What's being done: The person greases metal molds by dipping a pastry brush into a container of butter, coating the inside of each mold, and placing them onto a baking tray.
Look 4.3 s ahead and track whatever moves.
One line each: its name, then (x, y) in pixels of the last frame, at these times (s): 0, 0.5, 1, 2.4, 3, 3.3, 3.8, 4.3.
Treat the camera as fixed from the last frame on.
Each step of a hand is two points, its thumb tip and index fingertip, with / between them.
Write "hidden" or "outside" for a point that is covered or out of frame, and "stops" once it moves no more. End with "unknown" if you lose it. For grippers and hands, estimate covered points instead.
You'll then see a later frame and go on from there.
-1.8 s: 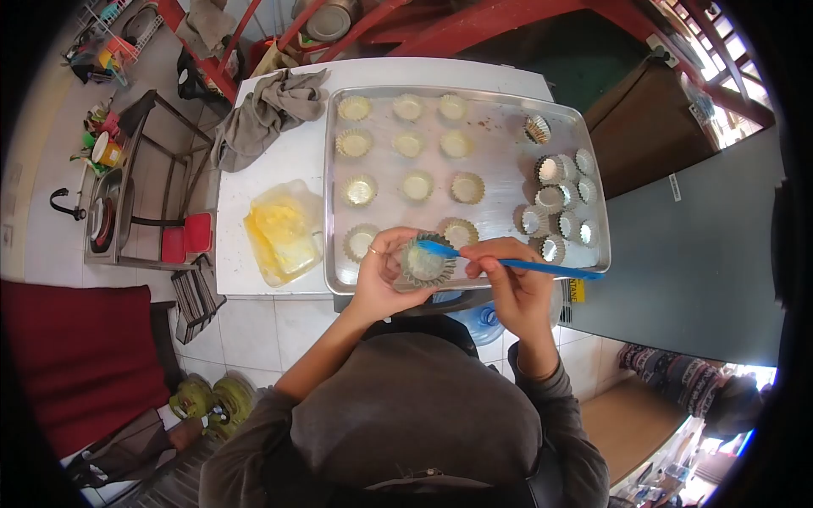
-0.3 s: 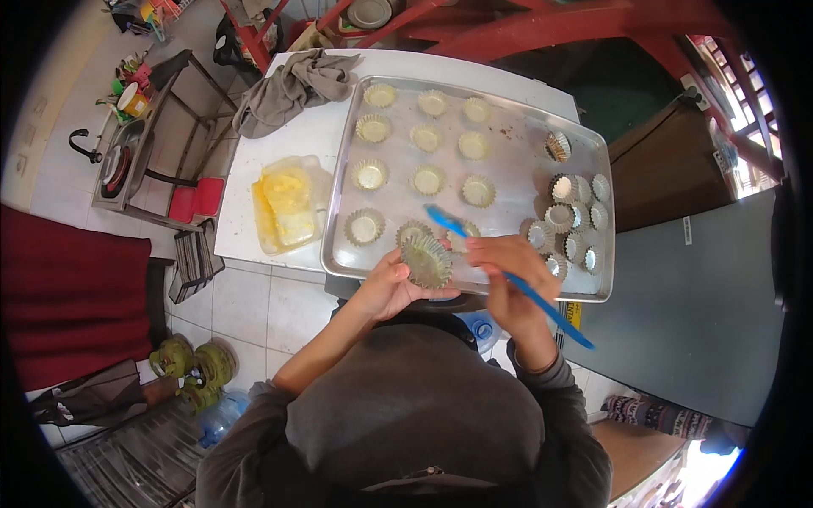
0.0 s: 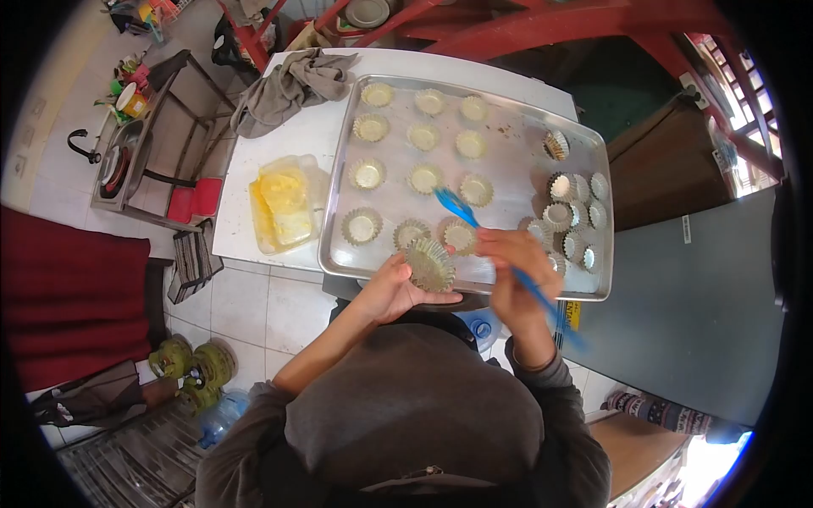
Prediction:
blue pastry brush: (511, 267) (504, 284) (530, 299) (504, 308) (522, 292) (530, 280) (543, 286) (551, 280)
fluted metal mold: (429, 265) (438, 262) (444, 265) (453, 267) (447, 271) (444, 279) (436, 282) (440, 274)
left hand: (403, 261)/(443, 243) (420, 273)/(448, 243) (447, 300)/(445, 232) (459, 300)/(449, 236) (426, 275)/(457, 245) (400, 263)/(459, 256) (392, 268)/(461, 265) (440, 321)/(453, 248)
right hand: (488, 253)/(487, 249) (485, 267)/(484, 260) (499, 287)/(503, 283) (488, 290)/(491, 286) (494, 277)/(492, 274) (504, 270)/(498, 269) (516, 282)/(513, 268) (548, 276)/(533, 269)

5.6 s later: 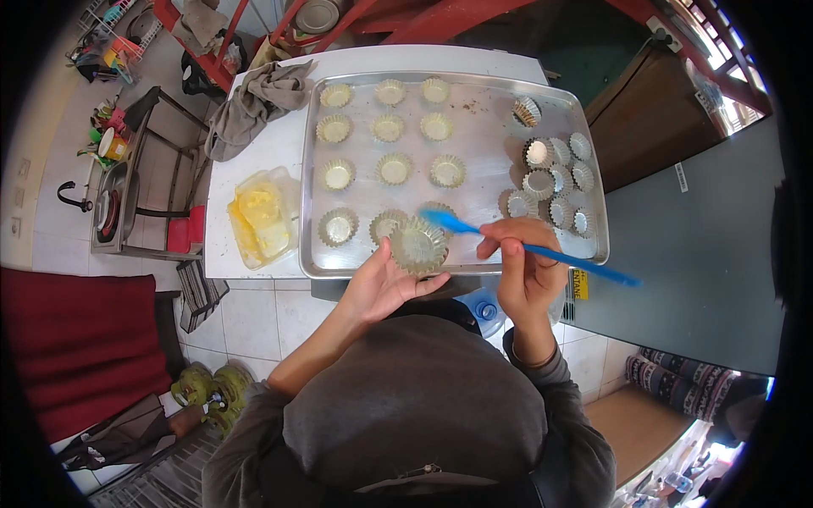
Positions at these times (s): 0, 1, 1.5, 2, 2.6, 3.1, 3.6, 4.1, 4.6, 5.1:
blue pastry brush: (528, 248) (472, 285) (503, 264) (506, 239) (490, 284) (526, 259) (537, 245) (500, 260) (573, 237) (603, 248)
fluted metal mold: (418, 246) (416, 237) (416, 240) (405, 241) (414, 241) (420, 242) (416, 237) (420, 250) (438, 239) (433, 157)
left hand: (381, 236)/(425, 225) (414, 256)/(403, 207) (413, 266)/(407, 214) (383, 255)/(399, 207) (422, 272)/(418, 213) (410, 275)/(422, 212) (394, 242)/(418, 205) (378, 218)/(442, 225) (417, 233)/(440, 218) (448, 167)/(443, 139)
right hand: (492, 240)/(487, 236) (452, 272)/(446, 253) (453, 262)/(449, 242) (472, 238)/(465, 225) (456, 268)/(448, 254) (492, 260)/(487, 248) (495, 253)/(489, 245) (464, 250)/(461, 240) (561, 231)/(551, 225) (601, 244)/(597, 236)

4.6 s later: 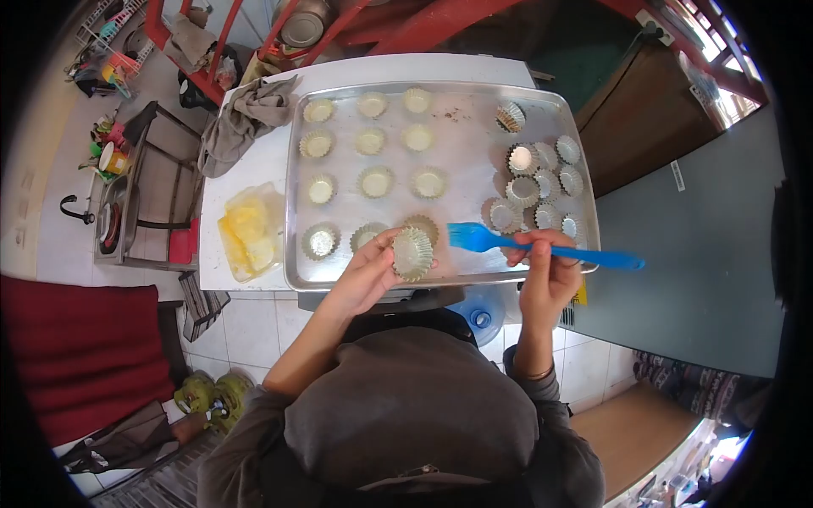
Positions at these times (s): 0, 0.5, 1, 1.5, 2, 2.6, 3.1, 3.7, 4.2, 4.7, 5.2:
blue pastry brush: (544, 249) (583, 258) (609, 269) (608, 261) (606, 255) (609, 267) (612, 272) (612, 278) (601, 266) (603, 271) (604, 275)
fluted metal mold: (412, 253) (405, 171) (464, 102) (467, 101) (464, 102) (465, 102) (458, 102) stops
fluted metal mold: (511, 117) (511, 117) (511, 117) (511, 117) (511, 117) (511, 117) (513, 116) (490, 104) (471, 160) (474, 158) (452, 139)
left hand: (384, 248)/(413, 232) (416, 181)/(414, 152) (476, 114)/(460, 92) (474, 114)/(463, 75) (410, 114)/(416, 72) (465, 117)/(463, 79) (510, 115)/(502, 96) (489, 109)/(485, 106) (476, 168)/(474, 138) (477, 175)/(479, 142) (463, 159)/(459, 114)
right hand: (530, 243)/(520, 238) (581, 253)/(577, 246) (611, 263)/(605, 259) (607, 256)/(603, 252) (606, 250)/(601, 247) (608, 262)/(603, 259) (611, 267)/(605, 264) (610, 271)/(605, 268) (599, 261)/(594, 258) unknown

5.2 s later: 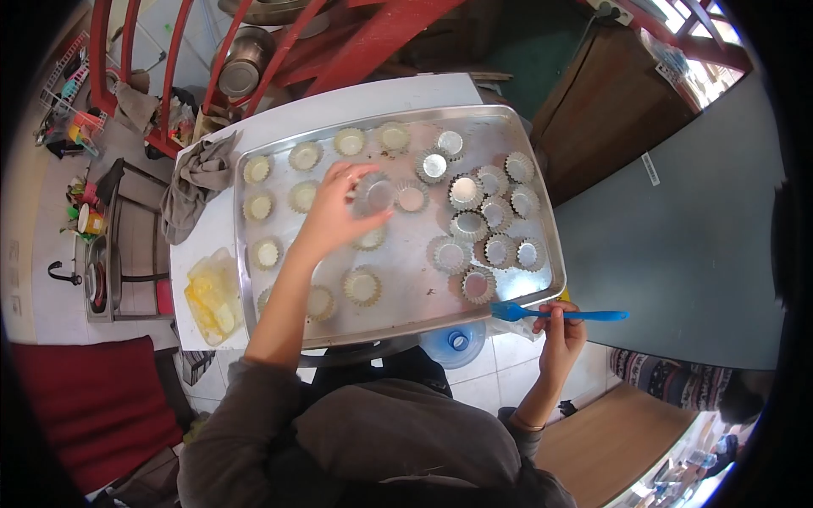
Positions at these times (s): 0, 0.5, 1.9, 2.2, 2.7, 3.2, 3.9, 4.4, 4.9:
blue pastry brush: (559, 314) (362, 253) (141, 338) (183, 299) (194, 308) (192, 307) (189, 305) (194, 278) (188, 318)
fluted metal mold: (375, 194) (186, 314) hidden (154, 322) (180, 321) (184, 320) (186, 318) (161, 318) (194, 317)
left hand: (383, 218)/(375, 168) (203, 329)/(154, 296) (142, 339)/(119, 316) (164, 333)/(136, 305) (190, 333)/(162, 307) (190, 333)/(170, 312) (193, 329)/(172, 310) (167, 332)/(145, 307) (197, 336)/(175, 301)
right hand: (558, 309)/(553, 304) (367, 246)/(356, 244) (139, 340)/(138, 337) (178, 301)/(181, 300) (189, 311)/(193, 308) (186, 310)/(192, 308) (182, 310)/(189, 309) (192, 269)/(193, 272) (181, 316)/(183, 314)

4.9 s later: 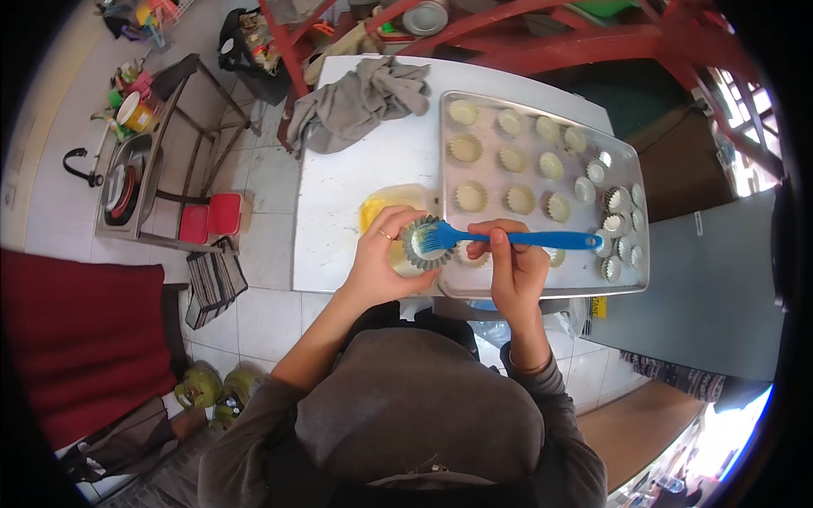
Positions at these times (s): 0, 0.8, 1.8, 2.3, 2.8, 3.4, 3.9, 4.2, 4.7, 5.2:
blue pastry brush: (511, 237) (635, 281) (647, 306) (629, 306) (646, 287) (644, 280) (648, 291) (642, 292) (661, 284) (665, 272)
fluted metal mold: (428, 243) (558, 252) (568, 277) (573, 275) (575, 285) (581, 283) (575, 262) (582, 266) (582, 280) (589, 279)
left hand: (431, 269)/(426, 215) (562, 285)/(560, 232) (557, 281)/(574, 255) (564, 275)/(582, 257) (570, 290)/(578, 263) (573, 311)/(587, 267) (583, 289)/(573, 240) (587, 287)/(578, 244) (577, 318)/(589, 245) (580, 309)/(603, 256)
right hand: (491, 233)/(479, 232) (613, 280)/(612, 273) (630, 296)/(634, 293) (616, 297)/(622, 292) (630, 293)/(629, 289) (628, 286)/(623, 287) (630, 283)/(635, 280) (628, 283)/(632, 281) (644, 287)/(641, 286) (650, 276)/(642, 280)

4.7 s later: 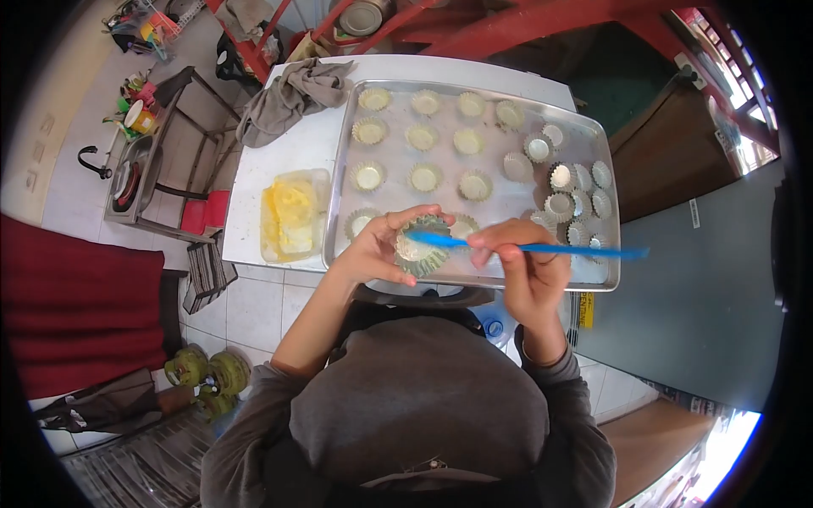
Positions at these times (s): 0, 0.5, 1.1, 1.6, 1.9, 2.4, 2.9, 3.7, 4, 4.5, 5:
blue pastry brush: (526, 248) (536, 230) (520, 226) (533, 233) (517, 247) (512, 281) (527, 275) (505, 280) (508, 258) (527, 258) (508, 285)
fluted metal mold: (422, 246) (425, 243) (425, 241) (423, 245) (433, 249) (429, 249) (417, 276) (409, 256) (411, 253) (434, 266) (428, 253)
left hand: (414, 292)/(436, 205) (421, 282)/(442, 213) (427, 277)/(436, 208) (424, 284)/(437, 213) (433, 290)/(441, 216) (429, 272)/(440, 229) (395, 290)/(434, 255) (377, 237)/(439, 248) (376, 227)/(445, 245) (403, 265)/(458, 253) (424, 288)/(454, 232)
right hand: (486, 249)/(477, 247) (502, 235)/(488, 241) (505, 221)/(487, 224) (519, 228)/(503, 233) (491, 242)/(489, 236) (475, 266)/(477, 260) (474, 286)/(467, 282) (461, 275)/(458, 262) (456, 265)/(453, 255) (510, 259)/(496, 252) (485, 278)/(482, 270)

